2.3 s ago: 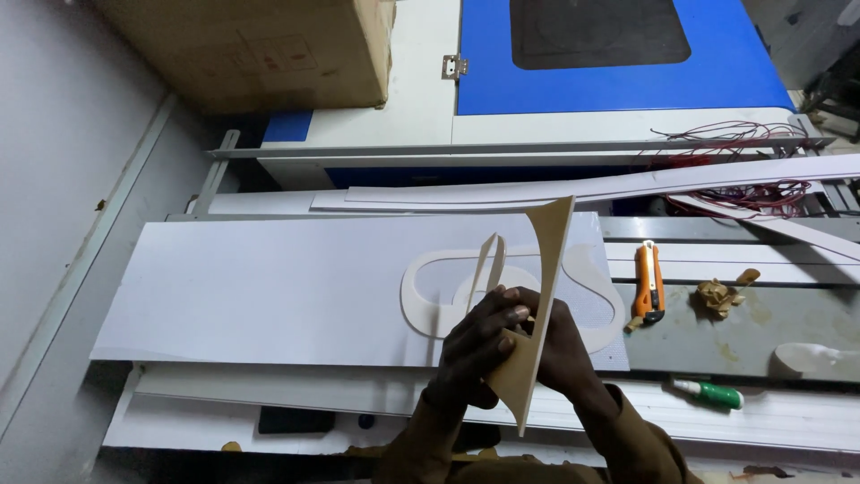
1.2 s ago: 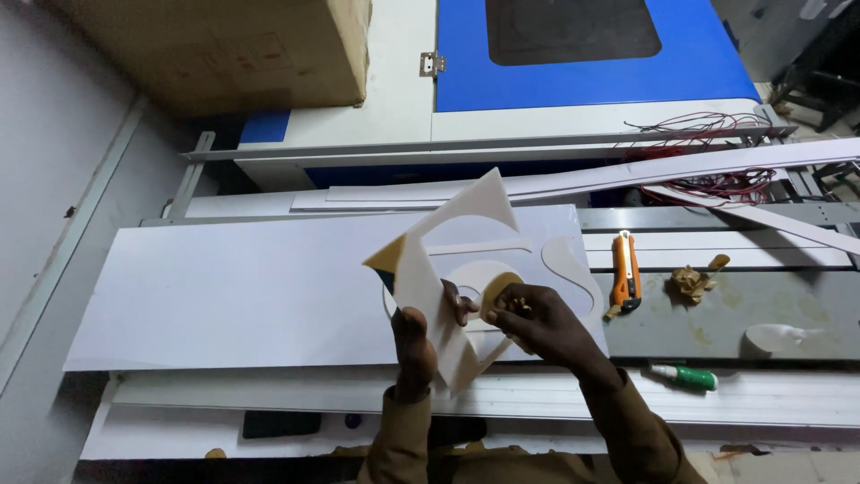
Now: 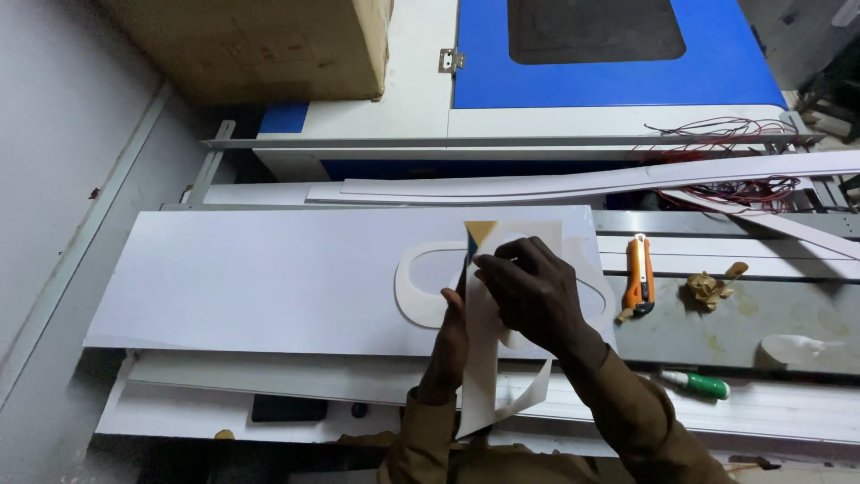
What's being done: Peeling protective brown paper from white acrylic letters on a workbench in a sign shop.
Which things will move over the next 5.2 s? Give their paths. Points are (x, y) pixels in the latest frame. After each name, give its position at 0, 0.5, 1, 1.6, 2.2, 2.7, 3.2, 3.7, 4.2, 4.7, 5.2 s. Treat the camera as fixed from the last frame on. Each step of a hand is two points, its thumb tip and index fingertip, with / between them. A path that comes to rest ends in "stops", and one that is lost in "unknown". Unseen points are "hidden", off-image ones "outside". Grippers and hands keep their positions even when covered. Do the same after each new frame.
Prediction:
white acrylic letter E: (494, 336) (507, 341) (503, 344) (503, 345) (505, 338) (504, 339) (483, 318) (445, 294) (436, 298) (476, 310) (609, 309)
peeled brown protective paper: (480, 233) (503, 233) (501, 235) (502, 239) (516, 243) (512, 244) (591, 264) (572, 291) (599, 331) hidden hidden
left hand: (441, 283)/(481, 258) (493, 308)/(494, 272) (490, 299)/(508, 313) (502, 303)/(492, 260) (495, 300)/(525, 310) (496, 303)/(508, 323) (405, 281)/(469, 274) (363, 303)/(396, 269) (371, 313)/(395, 279) (416, 306)/(442, 285) (566, 284)/(596, 271)
right hand: (487, 269)/(476, 263) (502, 255)/(495, 259) (493, 267)/(497, 261) (501, 272)/(501, 268) (537, 248)/(531, 250) (533, 254)/(522, 241) (585, 237)/(595, 233) (579, 283)/(574, 272) (598, 318)/(604, 320) (668, 333)/(657, 324) (736, 382)/(721, 396)

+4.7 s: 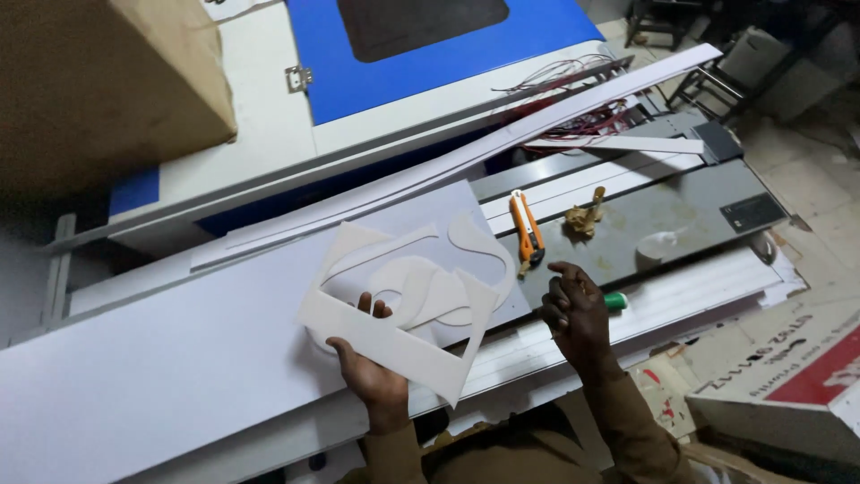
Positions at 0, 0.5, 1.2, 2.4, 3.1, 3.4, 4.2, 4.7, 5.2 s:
white acrylic letter E: (399, 315) (512, 269) (646, 192) stops
crumpled brown paper ball: (582, 219) (582, 219) (582, 219) (607, 233) (547, 168) (488, 134) (454, 139) stops
small white glue bottle: (657, 246) (657, 246) (647, 245) (532, 266) (429, 316) (436, 318) (480, 278) (510, 247) (544, 233)
white acrylic letter U: (376, 276) (376, 276) (376, 276) (376, 276) (376, 276) (376, 276) (376, 276) (376, 276) (379, 297)
left hand: (328, 338)/(351, 306) (457, 264)/(483, 241) (669, 251)/(659, 230) (551, 259)/(532, 256) (448, 304)/(428, 304) (457, 309)/(435, 305) (467, 299)/(455, 279) (433, 305)/(427, 292) (475, 301)/(462, 276)
right hand: (561, 273)/(550, 268) (624, 294)/(618, 310) (748, 199)/(749, 219) (605, 241)/(606, 226) (560, 135)/(559, 135) (510, 144)/(504, 120) (474, 292)/(478, 278) (501, 254)/(509, 236) (538, 239)/(546, 221)

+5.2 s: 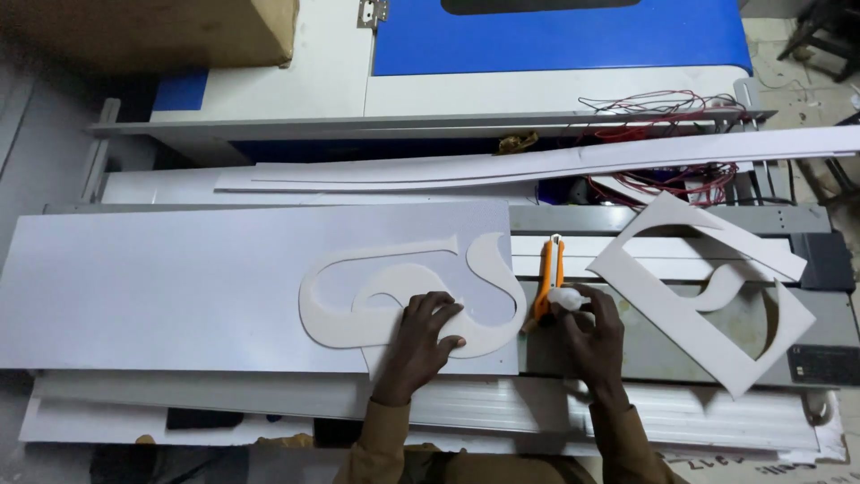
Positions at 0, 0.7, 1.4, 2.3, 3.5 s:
small white glue bottle: (566, 298) (506, 320) (476, 347) (555, 351) (690, 354)
white acrylic letter U: (372, 296) (358, 328) (338, 300) (322, 315) (322, 315)
white acrylic letter S: (438, 296) (453, 300) (446, 307) (448, 306) (634, 280)
left hand: (463, 341)/(461, 309) (466, 305)/(461, 275) (427, 284)/(437, 264) (483, 372)/(494, 346) (616, 375)/(645, 347)
right hand: (555, 304)/(572, 288) (503, 331)/(498, 320) (477, 359)/(478, 337) (541, 349)/(543, 340) (668, 347)/(680, 344)

